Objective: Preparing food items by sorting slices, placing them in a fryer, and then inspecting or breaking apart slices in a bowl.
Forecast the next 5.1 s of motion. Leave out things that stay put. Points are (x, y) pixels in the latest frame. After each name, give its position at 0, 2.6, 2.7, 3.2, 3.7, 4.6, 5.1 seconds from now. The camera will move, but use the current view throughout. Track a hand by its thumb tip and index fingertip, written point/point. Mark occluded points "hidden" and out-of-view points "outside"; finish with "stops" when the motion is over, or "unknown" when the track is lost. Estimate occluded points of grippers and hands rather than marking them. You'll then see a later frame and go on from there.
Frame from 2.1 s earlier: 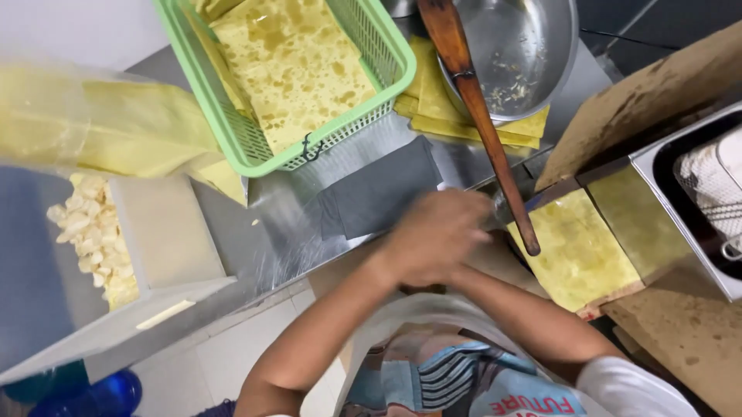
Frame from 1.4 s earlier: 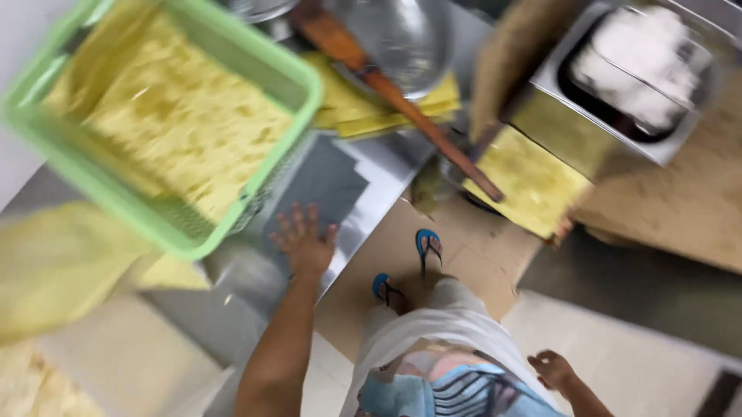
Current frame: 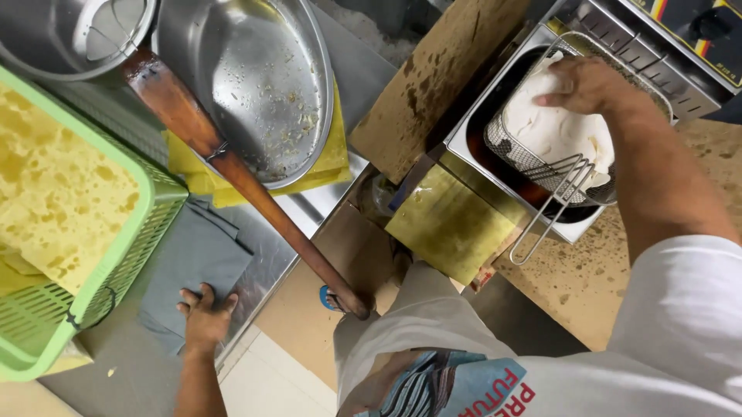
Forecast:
folded gray cloth: (195, 272) (195, 272) (195, 272) (195, 272) (183, 297) (159, 296) (127, 338)
batch of raw white slices: (559, 122) (527, 151) (527, 151) (527, 151) (527, 151) (527, 151) hidden
left hand: (233, 294)/(204, 285) (239, 310)/(202, 291) (231, 309)/(199, 293) (205, 336)/(180, 311) (202, 341)/(181, 317) (193, 316)/(178, 302) outside

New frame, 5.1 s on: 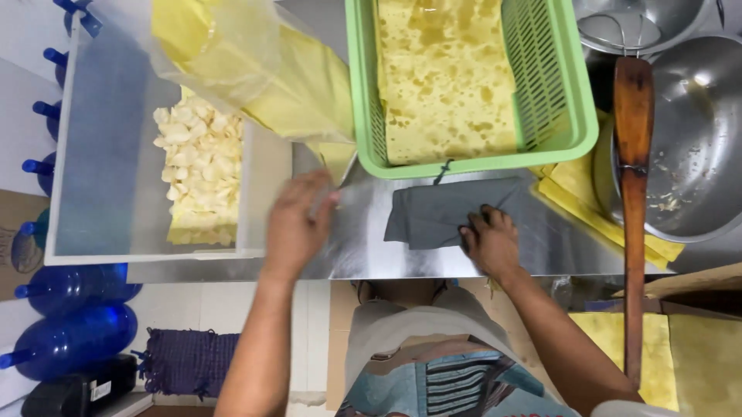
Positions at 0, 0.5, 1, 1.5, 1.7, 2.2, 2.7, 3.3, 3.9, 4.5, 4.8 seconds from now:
clear plastic bag lined with yellow paper: (255, 70) (277, 68) (284, 71) (302, 119) (312, 131) (290, 128) (268, 119) (272, 119) (257, 91) (258, 89) (249, 85)
left hand: (342, 202)/(340, 183) (244, 103)/(198, 20) (230, 106)/(241, 88) (308, 208)/(327, 200) (249, 228)/(279, 208) (212, 211)/(238, 188) (204, 116)/(164, 134) (205, 120)/(121, 110) (218, 154)/(243, 130) (249, 129)/(221, 35) (238, 133)/(159, 26)
right hand: (465, 230)/(468, 213) (451, 180)/(460, 144) (450, 177)/(456, 142) (309, 117)/(322, 80) (336, 73)/(343, 75) (326, 79)/(342, 79) (370, 191)/(378, 191) (362, 241)/(362, 246) (350, 230)/(362, 201) (429, 169)/(446, 144) (466, 127)/(478, 111)

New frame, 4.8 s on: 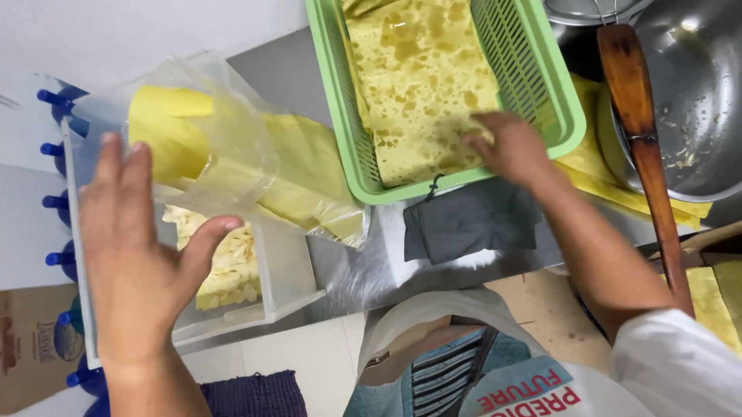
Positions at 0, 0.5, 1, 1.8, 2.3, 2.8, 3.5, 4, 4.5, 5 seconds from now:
oil-stained yellow paper sheets: (420, 83) (425, 83) (421, 33) (411, 36) (417, 30) (456, 51) (431, 73) (428, 76) (440, 54) (417, 106)
left hand: (244, 227)/(147, 149) (398, 194)/(373, 158) (422, 115)/(413, 91) (417, 126)/(417, 106) (404, 103)/(408, 88) (442, 124)/(448, 113) (455, 149)/(438, 145) (452, 147)/(442, 143) (439, 141)/(437, 132) (411, 262)/(413, 255)
right hand: (460, 140)/(468, 120) (466, 112)/(486, 93) (469, 42)/(462, 54) (461, 76)/(464, 65) (459, 77)/(456, 75) (521, 127)/(514, 130) (455, 71)/(482, 40) (440, 64)/(448, 42) (439, 146)/(429, 127) (445, 234)/(441, 210)

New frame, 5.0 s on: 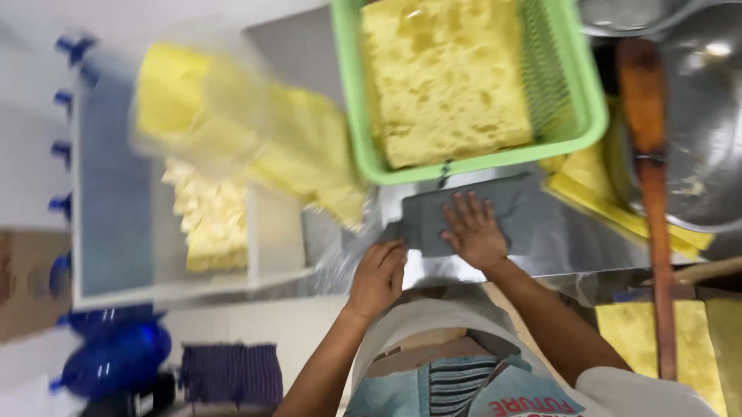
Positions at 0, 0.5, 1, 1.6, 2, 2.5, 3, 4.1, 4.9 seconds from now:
pile of pale fried chips: (211, 211) (211, 211) (211, 211) (216, 185) (226, 183) (240, 174) (225, 180) (258, 178) (258, 173)
left hand: (403, 257)/(406, 250) (188, 330)/(183, 320) (205, 300)/(184, 284) (82, 262)/(79, 247) (95, 266)/(98, 251) (94, 270)/(103, 254) (83, 262)/(92, 251) (93, 267)/(102, 253) (90, 266)/(100, 252)
right hand: (442, 234)/(442, 209) (444, 241)/(454, 223) (302, 257)/(297, 239) (155, 216)/(145, 198) (179, 180)/(176, 147) (228, 235)/(225, 212) (165, 178)/(170, 150) (259, 197)/(260, 164) (136, 269)/(132, 237)

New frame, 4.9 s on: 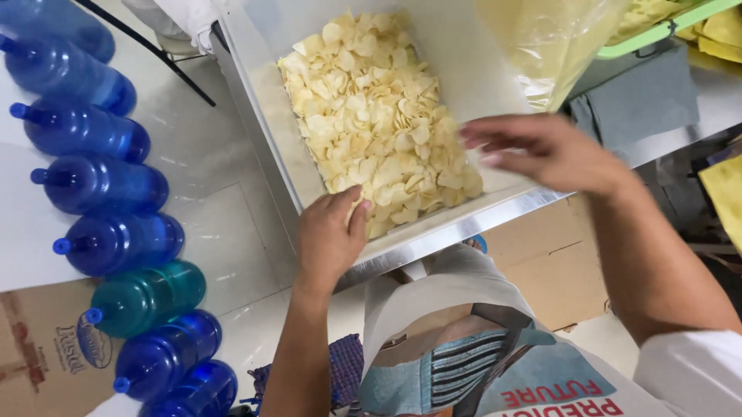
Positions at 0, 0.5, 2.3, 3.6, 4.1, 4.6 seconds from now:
clear plastic bag lined with yellow paper: (556, 41) (556, 41) outside outside outside hidden
left hand: (364, 204)/(358, 189) (473, 194)/(447, 174) outside (677, 165)/(680, 137) (622, 144)/(611, 112) outside
right hand: (487, 162)/(463, 128) (605, 132)/(624, 107) (599, 165)/(609, 139) (601, 292)/(603, 282) (543, 402)/(535, 405) (573, 391)/(565, 388)

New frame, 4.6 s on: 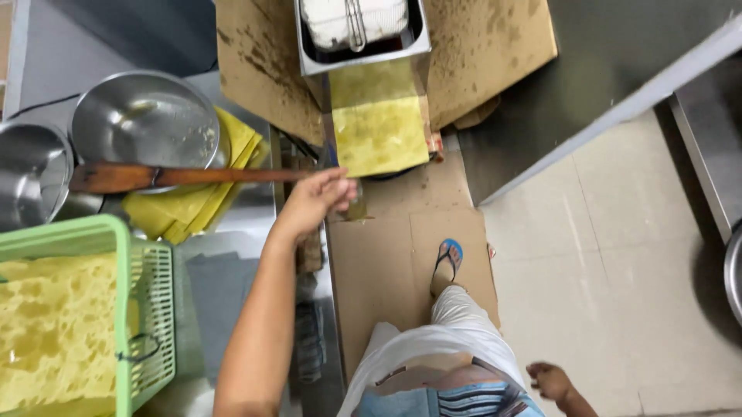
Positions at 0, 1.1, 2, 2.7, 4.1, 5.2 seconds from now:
wire fryer basket: (354, 21) outside outside outside outside outside
batch of raw white slices: (354, 16) outside outside outside outside outside
left hand: (344, 186)/(346, 175) outside (373, 68)/(372, 74) (373, 68)/(378, 73) (370, 86)/(375, 85) (370, 105)/(378, 105)
right hand: (525, 363)/(523, 365) (533, 252)/(529, 257) (525, 242)/(522, 244) (524, 234)/(522, 238) (517, 220)/(515, 222) (549, 224)/(544, 222)

